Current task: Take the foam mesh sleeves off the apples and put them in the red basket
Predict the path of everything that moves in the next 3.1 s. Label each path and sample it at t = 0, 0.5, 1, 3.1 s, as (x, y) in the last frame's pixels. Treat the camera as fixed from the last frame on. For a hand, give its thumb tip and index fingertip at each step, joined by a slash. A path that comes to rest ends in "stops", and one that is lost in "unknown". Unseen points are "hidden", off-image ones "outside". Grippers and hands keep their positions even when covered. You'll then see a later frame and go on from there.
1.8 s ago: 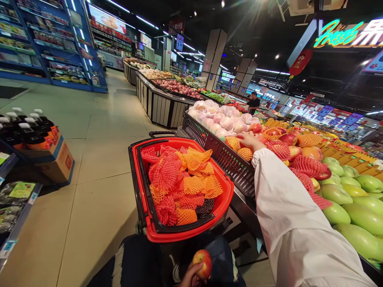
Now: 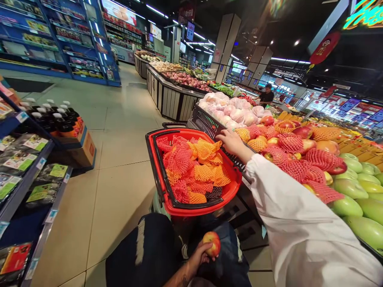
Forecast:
red-yellow apple: (211, 243) (208, 242) (200, 240) (204, 245)
orange foam mesh sleeve: hidden (238, 150) hidden (210, 251)
left hand: (211, 242)/(213, 243) (208, 239)/(213, 243) (195, 235)/(203, 233) (209, 239)/(213, 243)
right hand: (224, 142)/(218, 138) (244, 155)/(241, 153) unknown

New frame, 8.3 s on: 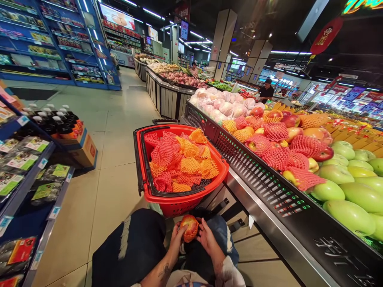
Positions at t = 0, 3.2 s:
left hand: (187, 224)/(184, 223) (146, 227)/(155, 224)
right hand: (201, 221)/(195, 220) (238, 119)/(236, 111)

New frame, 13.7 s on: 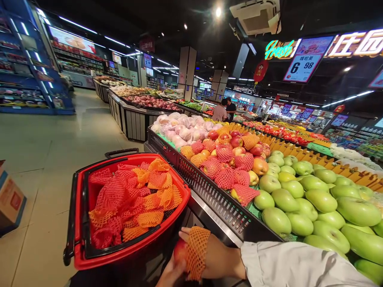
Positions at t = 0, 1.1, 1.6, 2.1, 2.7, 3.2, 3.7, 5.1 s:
red apple: (181, 253) (177, 258) (190, 274) (197, 236) (194, 247) (179, 248) (174, 254) (251, 132)
orange foam mesh sleeve: (197, 252) (171, 259) (194, 285) (194, 240) (195, 253) (179, 253) (174, 257) (247, 132)
left hand: (184, 260)/(195, 238) (162, 260)/(184, 255) unknown
right hand: (187, 280)/(178, 239) (186, 279)/(185, 252) outside/(183, 264) (187, 262)/(188, 228) (187, 268)/(189, 230) (190, 234)/(188, 232) (186, 246)/(188, 245) (237, 137)/(262, 127)

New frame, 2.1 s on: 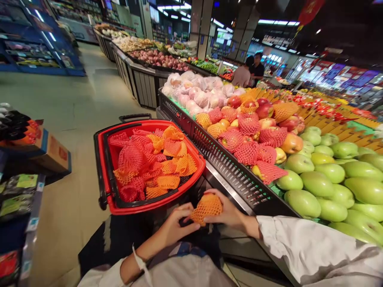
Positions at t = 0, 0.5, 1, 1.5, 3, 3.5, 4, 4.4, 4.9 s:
red apple: (209, 206) (207, 215) (193, 213) (188, 217) (300, 98) (288, 127) (287, 128) stops
orange foam mesh sleeve: (207, 209) (208, 219) (193, 218) (188, 219) (294, 97) (284, 127) stops
flat orange foam mesh sleeve: (168, 182) (168, 182) (168, 182) (168, 182) (168, 182) (168, 182) (168, 182) (168, 182) (166, 197)
left hand: (199, 230)/(199, 229) (202, 230)/(199, 205) (185, 215)/(197, 209) (177, 209)/(191, 211) (159, 237)/(177, 216) (155, 237)/(174, 218) (157, 243)/(179, 225) (142, 257)/(168, 231) (157, 254)/(174, 225)
right hand: (202, 229)/(202, 200) (202, 232)/(203, 202) (205, 206)/(202, 203) (201, 216)/(203, 214) (278, 104)/(319, 90) (274, 125)/(285, 131) (271, 97)/(282, 84) (183, 181)/(181, 179) (176, 211)/(177, 210)

